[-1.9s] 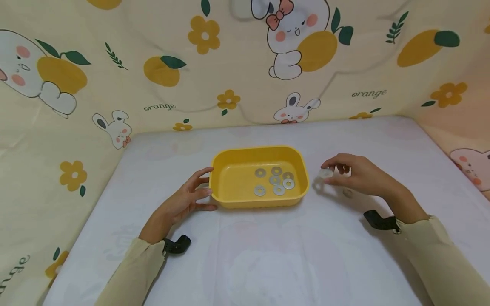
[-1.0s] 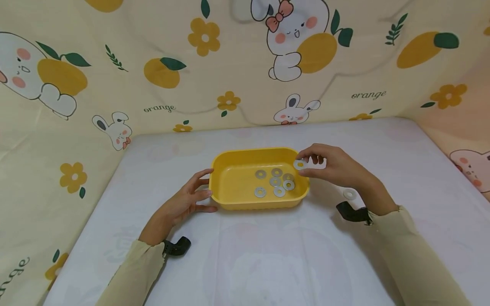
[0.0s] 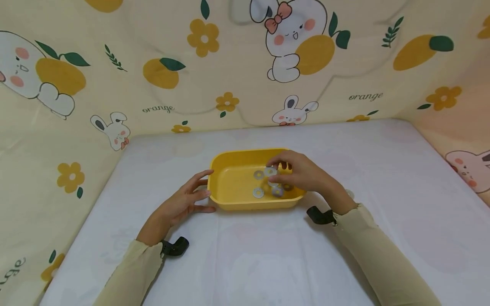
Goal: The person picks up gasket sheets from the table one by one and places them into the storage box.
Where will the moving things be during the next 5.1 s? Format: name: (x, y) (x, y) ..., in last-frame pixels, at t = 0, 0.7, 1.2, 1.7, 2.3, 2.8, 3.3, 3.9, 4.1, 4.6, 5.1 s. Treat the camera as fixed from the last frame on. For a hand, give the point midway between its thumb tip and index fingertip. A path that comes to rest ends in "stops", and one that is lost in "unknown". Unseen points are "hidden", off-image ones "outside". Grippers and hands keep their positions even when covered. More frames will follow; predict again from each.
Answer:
silver metal ring gasket: (270, 172) (264, 185) stops
silver metal ring gasket: (349, 195) (349, 195) (349, 195) (349, 195) (349, 195) (349, 195) (349, 195) (344, 194) (339, 193) (336, 193) (331, 195)
right hand: (272, 175) (271, 173) (276, 169) (299, 159) (319, 165) (345, 184) (353, 197) (348, 196) (344, 194) (341, 195) (334, 199)

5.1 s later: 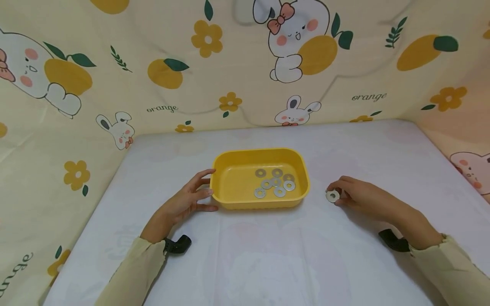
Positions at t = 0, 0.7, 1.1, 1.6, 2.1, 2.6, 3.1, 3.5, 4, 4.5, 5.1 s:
silver metal ring gasket: (332, 196) (321, 184) (314, 186) (305, 181) (296, 181) (286, 180) (284, 182) (272, 170) (258, 165) (255, 185) (255, 185)
right hand: (336, 199) (327, 185) (318, 189) (311, 185) (301, 185) (291, 183) (289, 184) (277, 174) (262, 169) (259, 171) (278, 169)

